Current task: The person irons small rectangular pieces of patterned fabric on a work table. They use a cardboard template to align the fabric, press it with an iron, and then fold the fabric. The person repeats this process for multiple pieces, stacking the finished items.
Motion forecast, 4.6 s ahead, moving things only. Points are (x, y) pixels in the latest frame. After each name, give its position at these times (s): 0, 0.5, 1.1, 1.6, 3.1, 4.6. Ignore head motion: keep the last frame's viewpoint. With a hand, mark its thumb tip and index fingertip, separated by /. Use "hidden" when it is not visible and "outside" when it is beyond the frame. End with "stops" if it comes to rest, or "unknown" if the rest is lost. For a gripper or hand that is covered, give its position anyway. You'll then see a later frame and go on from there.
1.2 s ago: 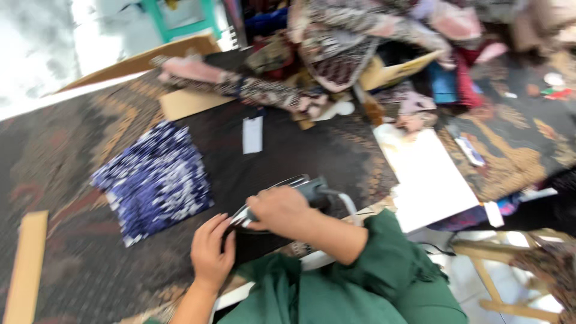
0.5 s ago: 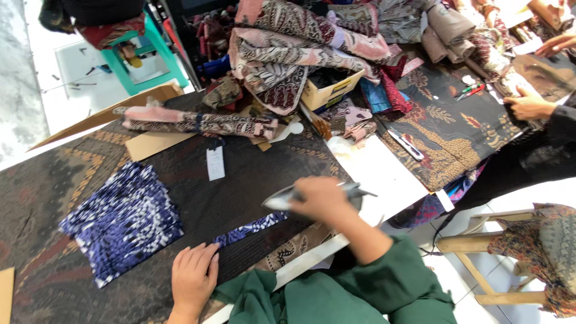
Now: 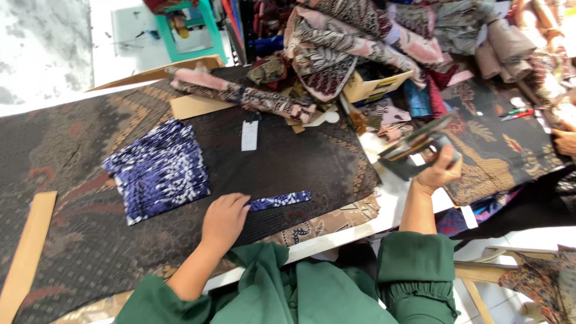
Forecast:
gray electric iron: (418, 149) (426, 132) stops
narrow blue and white fabric strip: (275, 201) (252, 211) hidden hidden hidden hidden
left hand: (248, 208)/(247, 197) (230, 216)/(226, 213) (143, 228)/(127, 215) (219, 214)/(220, 205) (384, 224)/(395, 215) (387, 228)/(392, 218)
right hand: (451, 145)/(443, 150) (280, 205)/(277, 184) (227, 202)/(225, 185) (438, 208)/(440, 204) (406, 206)/(404, 211) (397, 224)/(395, 226)

